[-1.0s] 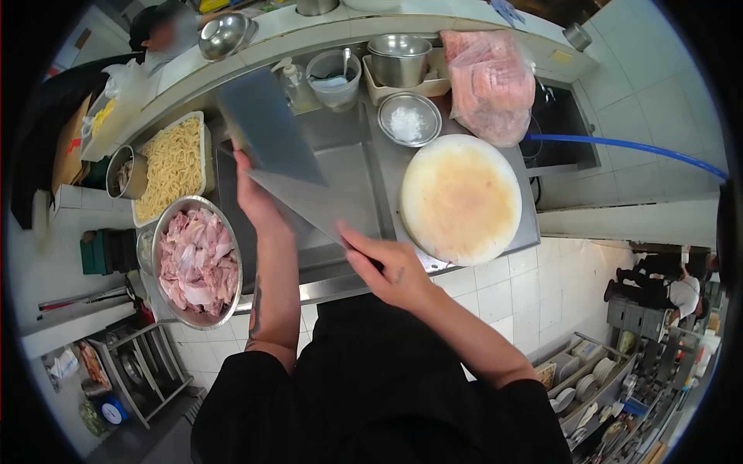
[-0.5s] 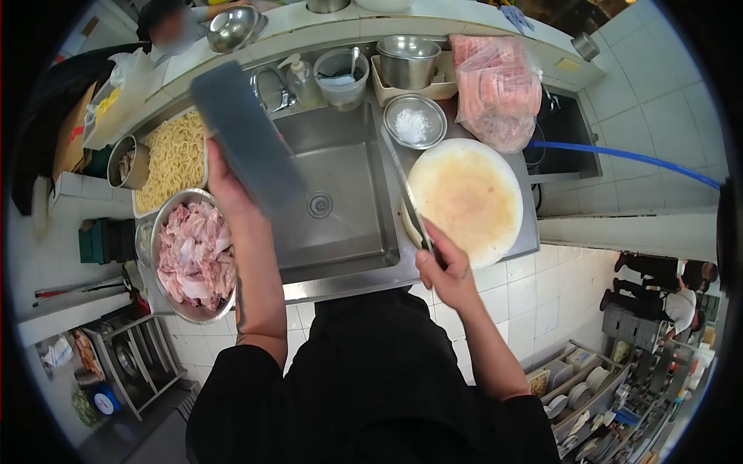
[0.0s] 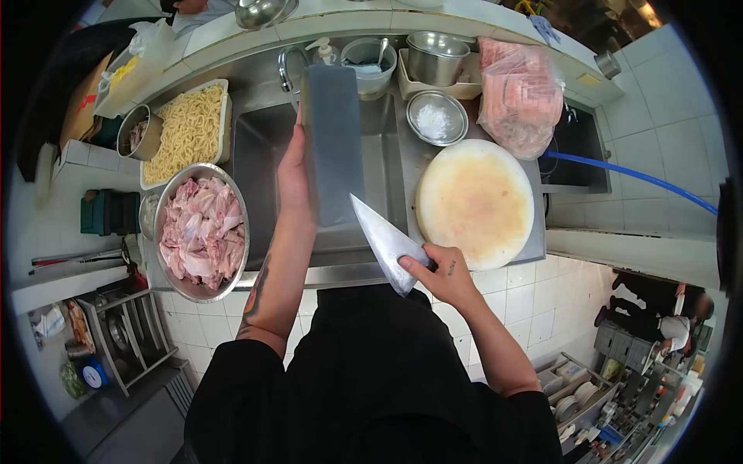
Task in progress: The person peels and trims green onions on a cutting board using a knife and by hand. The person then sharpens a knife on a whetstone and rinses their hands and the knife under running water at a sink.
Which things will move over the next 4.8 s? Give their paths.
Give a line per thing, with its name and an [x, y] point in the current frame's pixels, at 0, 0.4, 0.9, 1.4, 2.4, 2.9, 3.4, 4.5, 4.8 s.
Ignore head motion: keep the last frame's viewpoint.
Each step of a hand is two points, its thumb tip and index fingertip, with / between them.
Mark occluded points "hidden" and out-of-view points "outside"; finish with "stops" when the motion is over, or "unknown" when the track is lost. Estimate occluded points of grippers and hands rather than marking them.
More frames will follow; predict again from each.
pointed steel knife with black handle: [391, 245] [387, 146] [368, 188] [379, 231] [310, 149] [292, 136] [290, 139] [390, 182] [391, 185]
gray rectangular whetstone: [332, 142] [367, 183] [336, 149] [287, 134] [272, 87] [259, 89] stops
left hand: [292, 124]/[320, 107] [332, 144]/[347, 119] [297, 129]/[310, 103] [247, 126]/[275, 105] [269, 86]/[271, 67] [297, 135]/[306, 139] [304, 132]/[308, 134] [374, 164]/[374, 170] [372, 166]/[377, 172]
right hand: [401, 258]/[426, 268] [395, 163]/[414, 183] [378, 203]/[393, 214] [391, 241]/[411, 244] [312, 149]/[310, 152] [311, 152]/[303, 140] [303, 139]/[314, 134] [418, 192]/[413, 208] [421, 195]/[416, 213]

